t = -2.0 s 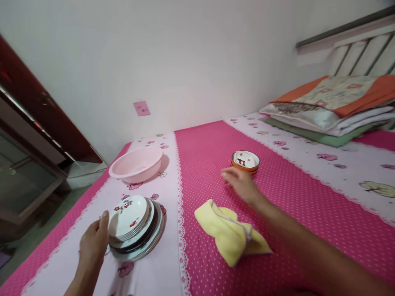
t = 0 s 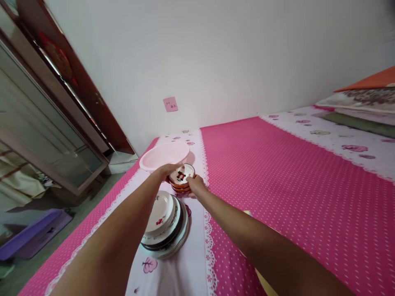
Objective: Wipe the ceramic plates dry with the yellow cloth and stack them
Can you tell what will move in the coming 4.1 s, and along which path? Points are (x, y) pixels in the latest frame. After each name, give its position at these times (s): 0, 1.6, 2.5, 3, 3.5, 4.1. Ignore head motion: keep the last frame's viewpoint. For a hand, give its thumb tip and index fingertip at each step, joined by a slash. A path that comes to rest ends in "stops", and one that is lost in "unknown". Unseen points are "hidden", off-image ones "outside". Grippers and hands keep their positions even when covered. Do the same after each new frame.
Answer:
yellow cloth: (264, 281) (264, 281) (264, 281) (264, 281) (264, 281) (197, 244)
left hand: (183, 164)/(182, 170) (209, 227)/(211, 223) (210, 228)/(218, 269) (228, 217)/(221, 214) (230, 227)/(230, 248) (191, 256)/(182, 246)
right hand: (185, 176)/(187, 176) (190, 251)/(186, 223) (337, 225)/(341, 270) (285, 212)/(287, 237) (276, 224)/(278, 239) (215, 251)/(215, 253)

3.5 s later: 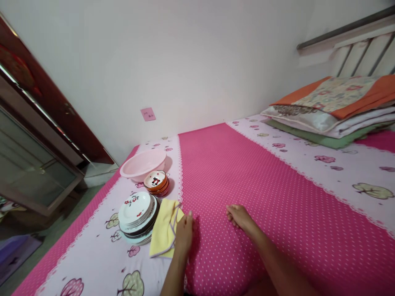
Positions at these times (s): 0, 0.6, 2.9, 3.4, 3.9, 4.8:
yellow cloth: (165, 228) (172, 231) (216, 204) (216, 204) (217, 204) (220, 198)
small white plate with red flowers: (135, 208) (135, 208) (137, 206) (139, 206) (144, 200) (192, 210)
stack of small white flowered plates: (137, 214) (137, 214) (139, 212) (141, 212) (146, 206) (193, 214)
left hand: (191, 209)/(192, 224) (166, 237)/(159, 233) (133, 200)/(126, 207) (139, 203)/(129, 209) (145, 199)/(145, 200) (180, 215)/(176, 214)
right hand: (226, 204)/(227, 213) (183, 230)/(184, 232) (214, 202)/(217, 206) (214, 202)/(217, 205) (215, 201)/(217, 205) (219, 196)/(222, 194)

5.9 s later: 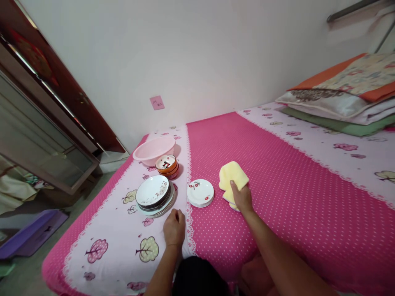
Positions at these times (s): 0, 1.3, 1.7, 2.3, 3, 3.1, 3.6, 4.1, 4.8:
yellow cloth: (233, 181) (224, 182) (224, 183) (220, 183) (221, 183) (220, 183) (220, 183) (220, 183) (232, 179)
right hand: (231, 180)/(231, 182) (224, 182)/(225, 174) (224, 184)/(226, 176) (223, 188)/(221, 177) (221, 187)/(222, 177) (221, 187)/(222, 177) (221, 187)/(222, 177) (221, 187)/(222, 177) (236, 173)/(241, 165)

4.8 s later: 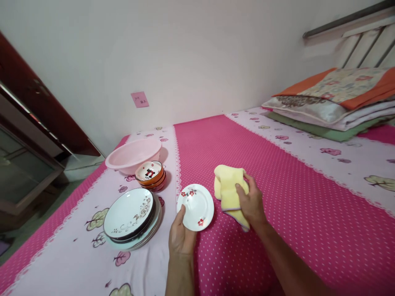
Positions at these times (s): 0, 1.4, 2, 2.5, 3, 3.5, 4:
yellow cloth: (231, 191) (203, 196) (189, 202) (208, 185) (206, 206) (210, 210) (205, 221)
small white plate with red flowers: (195, 207) (189, 207) (209, 205) (204, 208) (187, 204) (190, 203) (193, 203)
left hand: (185, 206)/(186, 198) (174, 204)/(184, 192) (191, 210)/(191, 196) (187, 204)/(198, 192) (170, 205)/(180, 191) (192, 202)/(204, 193) (178, 204)/(193, 194)
right hand: (236, 183)/(239, 173) (209, 206)/(204, 192) (200, 216)/(187, 198) (211, 197)/(206, 181) (210, 209)/(200, 198) (205, 203)/(205, 180) (216, 229)/(201, 233)

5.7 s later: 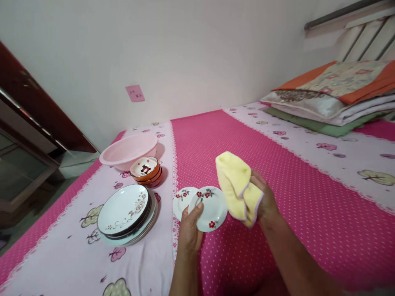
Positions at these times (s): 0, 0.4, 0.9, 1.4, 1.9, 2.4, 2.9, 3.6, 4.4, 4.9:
yellow cloth: hidden (229, 211) (235, 197) (240, 192) (239, 191) (229, 217) (235, 225) (224, 221) (224, 214) (239, 216)
small white plate with red flowers: (209, 209) (215, 220) (212, 214) (205, 210) (210, 214) (216, 230) (214, 228) (197, 205) (201, 193) (213, 204)
left hand: (202, 202)/(201, 196) (215, 208)/(217, 205) (205, 203)/(204, 197) (198, 201)/(195, 196) (204, 205)/(203, 199) (216, 211)/(215, 200) (202, 202)/(201, 207) (183, 198)/(185, 202) (192, 198)/(195, 200) (196, 199)/(197, 200)

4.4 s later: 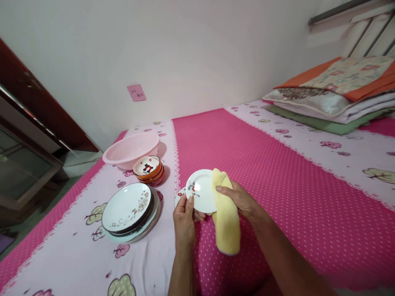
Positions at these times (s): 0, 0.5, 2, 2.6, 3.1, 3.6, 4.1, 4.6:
yellow cloth: (226, 212) (241, 214) (235, 208) (227, 207) (227, 207) (228, 205) stops
small white plate with red flowers: (204, 192) (215, 202) (183, 190) (183, 172) (182, 168) stops
left hand: (195, 196)/(197, 198) (198, 197)/(200, 198) (174, 198)/(171, 202) (174, 172)/(174, 174) (173, 165)/(172, 166) unknown
right hand: (215, 188)/(211, 183) (225, 194)/(218, 186) (225, 184)/(220, 187) (223, 186)/(227, 184) (223, 186)/(226, 184) (223, 182)/(230, 177) (228, 179)/(236, 180) (226, 192)/(231, 185)

